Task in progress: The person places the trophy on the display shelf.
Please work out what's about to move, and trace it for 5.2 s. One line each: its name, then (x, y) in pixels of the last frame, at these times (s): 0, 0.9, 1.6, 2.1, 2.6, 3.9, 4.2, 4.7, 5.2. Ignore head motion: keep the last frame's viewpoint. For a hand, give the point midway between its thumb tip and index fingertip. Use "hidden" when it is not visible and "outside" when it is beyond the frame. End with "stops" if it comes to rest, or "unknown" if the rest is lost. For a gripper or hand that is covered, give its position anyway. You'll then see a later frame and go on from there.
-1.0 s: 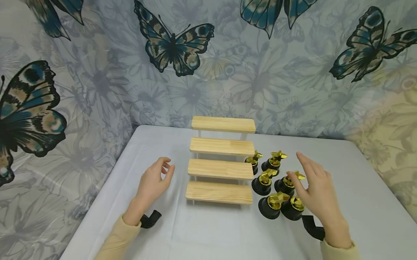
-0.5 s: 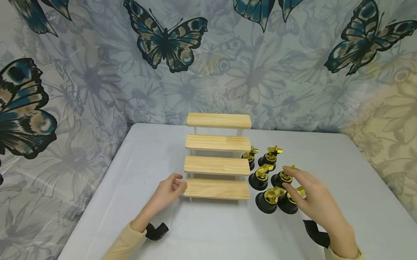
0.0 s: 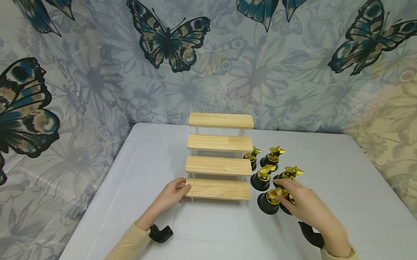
gold star trophy with black base: (270, 200) (270, 198) (277, 163) (264, 130) (239, 115) (202, 107) stops
right hand: (281, 191) (281, 194) (292, 156) (277, 119) (250, 100) (207, 95) (204, 94) (201, 91) (205, 87)

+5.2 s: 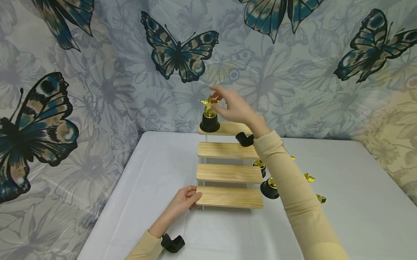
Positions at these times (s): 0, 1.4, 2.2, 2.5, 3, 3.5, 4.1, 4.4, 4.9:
gold star trophy with black base: (307, 210) (307, 210) (307, 210) (307, 209) (306, 209) (307, 206) (298, 173) (287, 154) (263, 130)
right hand: (215, 96) (296, 164) (316, 199) (316, 203) (317, 203) (320, 196) (313, 164) (303, 143) (277, 116)

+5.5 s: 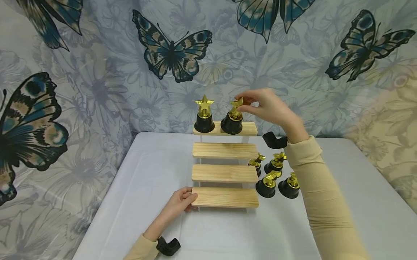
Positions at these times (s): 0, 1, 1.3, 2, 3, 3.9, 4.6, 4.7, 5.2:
right hand: (242, 104) (231, 103) (231, 102) (231, 101) (276, 114) (306, 162) (303, 176) stops

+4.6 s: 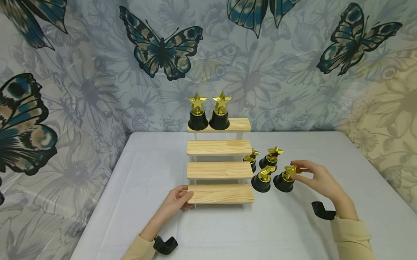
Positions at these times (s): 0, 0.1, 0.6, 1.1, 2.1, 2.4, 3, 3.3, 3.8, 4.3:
gold star trophy with black base: (286, 179) (286, 179) (286, 179) (287, 179) (305, 147) (298, 132) (262, 113) (250, 113) (242, 114) (241, 114)
right hand: (297, 170) (297, 170) (296, 170) (297, 171) (322, 137) (314, 121) (274, 100) (260, 99) (250, 99) (249, 99)

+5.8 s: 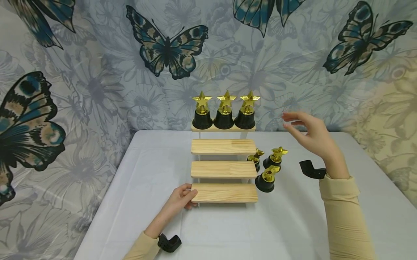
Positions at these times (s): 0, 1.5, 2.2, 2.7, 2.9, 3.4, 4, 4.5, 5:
gold star trophy with black base: (267, 179) (266, 179) (267, 179) (272, 173) (275, 165) (274, 146) (247, 133) (221, 135) (207, 137)
right hand: (290, 122) (276, 170) (276, 171) (286, 164) (288, 156) (290, 136) (260, 121) (229, 123) (214, 125)

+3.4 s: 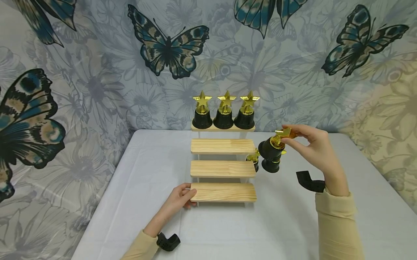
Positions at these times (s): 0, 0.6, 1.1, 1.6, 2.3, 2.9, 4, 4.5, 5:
gold star trophy with black base: (273, 146) (246, 133) (221, 135) (207, 137) (203, 138) stops
right hand: (289, 136) (260, 121) (229, 123) (214, 125) (207, 126) (206, 125) (266, 129) (281, 141) (282, 149)

